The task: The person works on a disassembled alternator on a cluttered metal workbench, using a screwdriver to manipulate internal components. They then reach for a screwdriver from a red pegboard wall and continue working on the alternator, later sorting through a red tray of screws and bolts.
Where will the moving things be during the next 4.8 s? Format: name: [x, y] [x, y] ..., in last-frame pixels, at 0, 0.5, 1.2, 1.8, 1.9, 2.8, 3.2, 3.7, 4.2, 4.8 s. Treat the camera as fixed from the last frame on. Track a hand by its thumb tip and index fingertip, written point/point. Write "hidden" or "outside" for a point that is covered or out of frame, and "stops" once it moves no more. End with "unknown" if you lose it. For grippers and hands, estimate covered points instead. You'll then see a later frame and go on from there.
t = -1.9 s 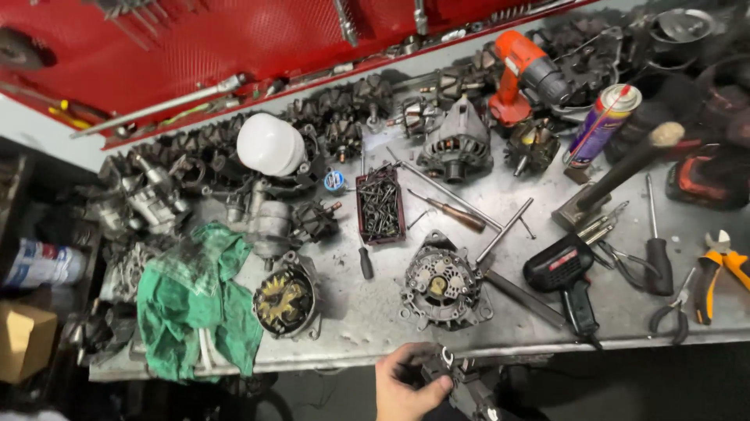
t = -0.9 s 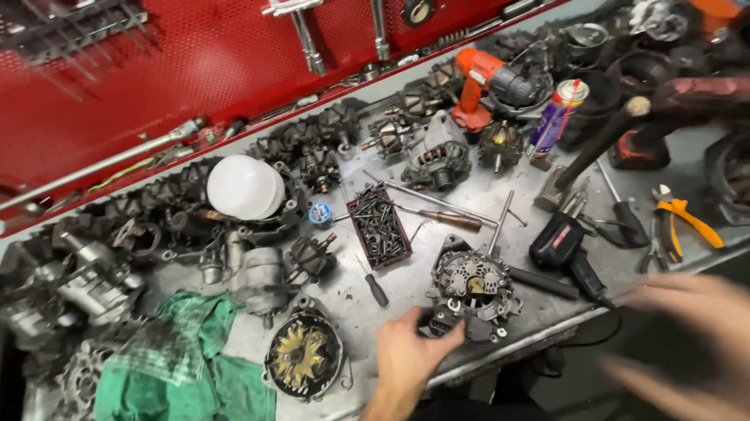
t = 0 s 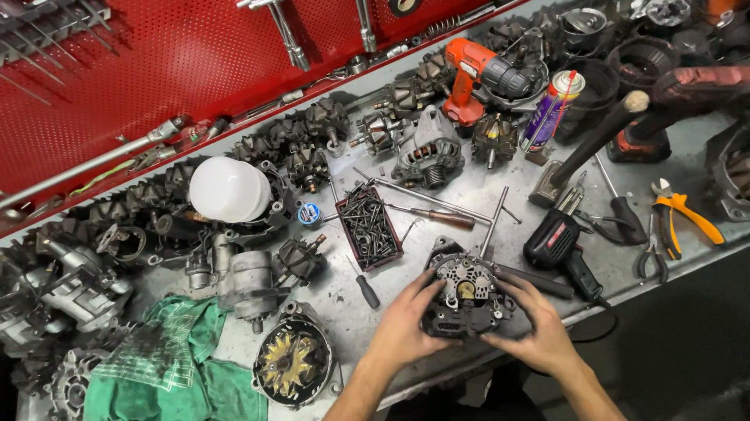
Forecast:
black plastic voltage regulator: [464, 318] [466, 315] [472, 315] [450, 311] [451, 309] [456, 313] stops
brown-handled screwdriver: [437, 216] [437, 216] [437, 216] [428, 214] [427, 214] [576, 338] [568, 343] [548, 335] [543, 337] [538, 339]
left hand: [457, 347]/[441, 279] [460, 342]/[448, 284] [475, 342]/[464, 277] [458, 336]/[453, 276] [461, 332]/[454, 273] [464, 340]/[462, 274] [462, 342]/[462, 272] [459, 341]/[464, 273] stops
right hand: [484, 341]/[493, 283] [490, 336]/[498, 279] [485, 338]/[497, 301] [452, 232]/[451, 214] [451, 223]/[446, 212] [604, 367]/[599, 334] [594, 374]/[590, 340] [567, 356]/[567, 334] [555, 352]/[560, 333] [546, 353]/[552, 332]

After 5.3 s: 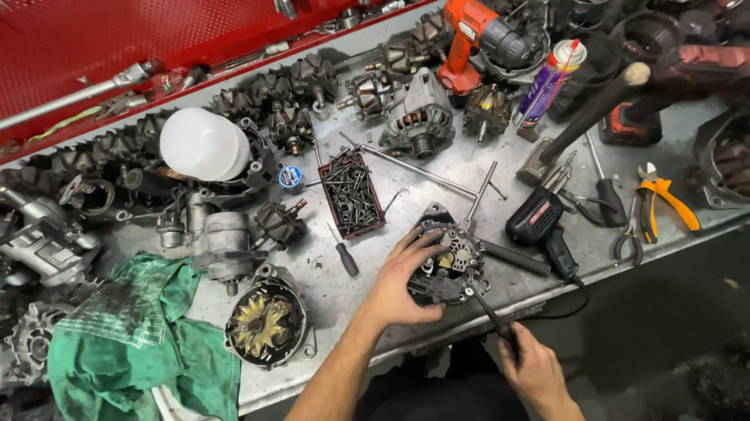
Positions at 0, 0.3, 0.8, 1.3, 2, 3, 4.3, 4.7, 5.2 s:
brown-handled screwdriver: [498, 323] [495, 326] [515, 321] [509, 322] [498, 326] [507, 282] [473, 179] stops
left hand: [437, 310]/[447, 248] [438, 313]/[449, 250] [437, 311]/[448, 248] [438, 311]/[448, 250] [433, 314]/[448, 253] [444, 313]/[443, 258] [456, 305]/[446, 256] [443, 300]/[445, 251] [440, 292]/[440, 251]
right hand: [504, 347]/[516, 324] [498, 349]/[511, 330] [523, 343]/[534, 324] [515, 341]/[525, 322] [500, 339]/[510, 321] [503, 303]/[509, 290] [473, 313]/[467, 227] [474, 304]/[469, 231] [458, 304]/[459, 222]

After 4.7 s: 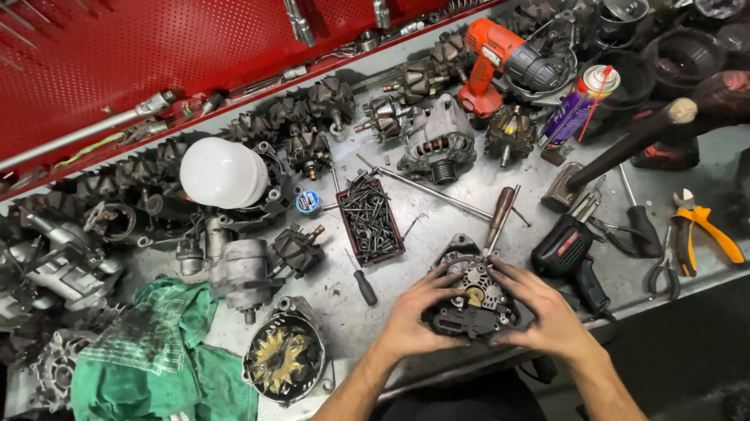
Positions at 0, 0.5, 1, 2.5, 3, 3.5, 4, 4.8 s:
black plastic voltage regulator: [468, 320] [469, 320] [473, 326] [479, 326] [481, 321] [484, 323] [480, 320] [486, 322]
handful of screws and bolts: hidden hidden hidden hidden hidden hidden [379, 229] [340, 271]
left hand: [463, 345]/[465, 294] [460, 335]/[459, 292] [438, 331]/[444, 285] [400, 248]/[376, 186] [393, 248]/[378, 195] [389, 237]/[380, 211] [390, 245]/[387, 219] [347, 279]/[346, 270]
right hand: [495, 348]/[489, 271] [478, 347]/[479, 262] [477, 338]/[478, 269] [473, 348]/[483, 266] [481, 348]/[481, 265] [478, 349]/[483, 262] [482, 348]/[482, 264] [482, 343]/[487, 261]

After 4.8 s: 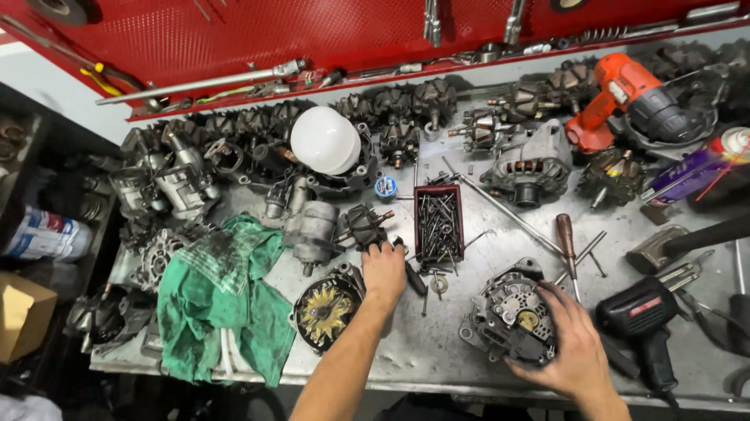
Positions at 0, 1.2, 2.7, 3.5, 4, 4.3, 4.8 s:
handful of screws and bolts: [393, 251] [384, 267] stops
left hand: [394, 263]/[395, 255] [425, 356]/[423, 335] [437, 240]/[446, 207] [442, 245]/[445, 238] [446, 246]/[442, 234] stops

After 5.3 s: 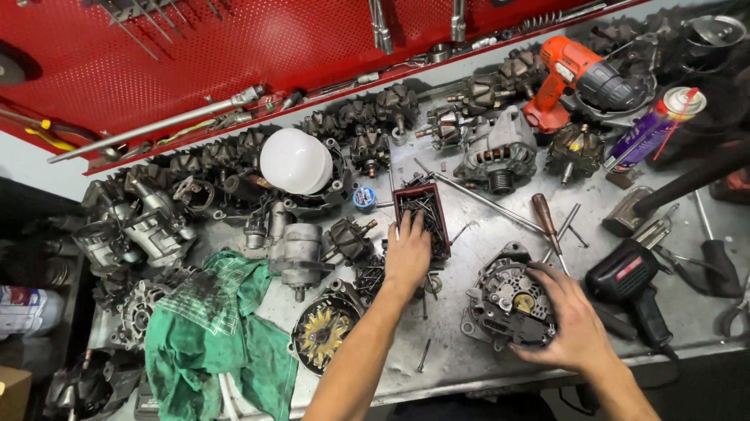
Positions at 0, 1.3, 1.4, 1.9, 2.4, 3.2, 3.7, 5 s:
black plastic voltage regulator: [521, 326] [518, 331] [518, 330] [514, 329] [513, 330] [512, 326] [511, 325] [508, 315]
left hand: [426, 243]/[420, 242] [477, 321]/[481, 310] [482, 314]/[483, 302] [477, 312]/[489, 304] [460, 318]/[485, 310] [474, 309]/[475, 293] [473, 307]/[483, 302] [479, 312]/[496, 298]
right hand: [516, 350]/[531, 270] [509, 354]/[524, 274] [509, 354]/[524, 273] [506, 350]/[525, 270] [503, 350]/[522, 270] [503, 347]/[524, 267] [498, 341]/[519, 265] [500, 340]/[516, 255]

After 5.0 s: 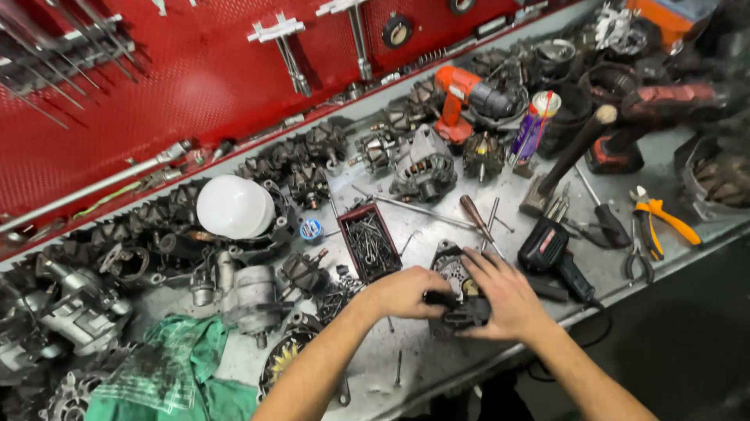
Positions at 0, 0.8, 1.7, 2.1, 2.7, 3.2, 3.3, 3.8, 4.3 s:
left hand: [441, 313]/[452, 296] [443, 315]/[450, 303] [443, 312]/[451, 305] [362, 241]/[363, 231] [368, 269]/[357, 260] [373, 275]/[365, 262] [379, 268]/[370, 260] [364, 259]/[363, 252] [358, 263]/[356, 260]
right hand: [468, 338]/[462, 255] [464, 340]/[462, 257] [460, 343]/[461, 258] [463, 348]/[459, 263] [461, 349]/[457, 264] [459, 353]/[455, 266] [457, 350]/[455, 266] stops

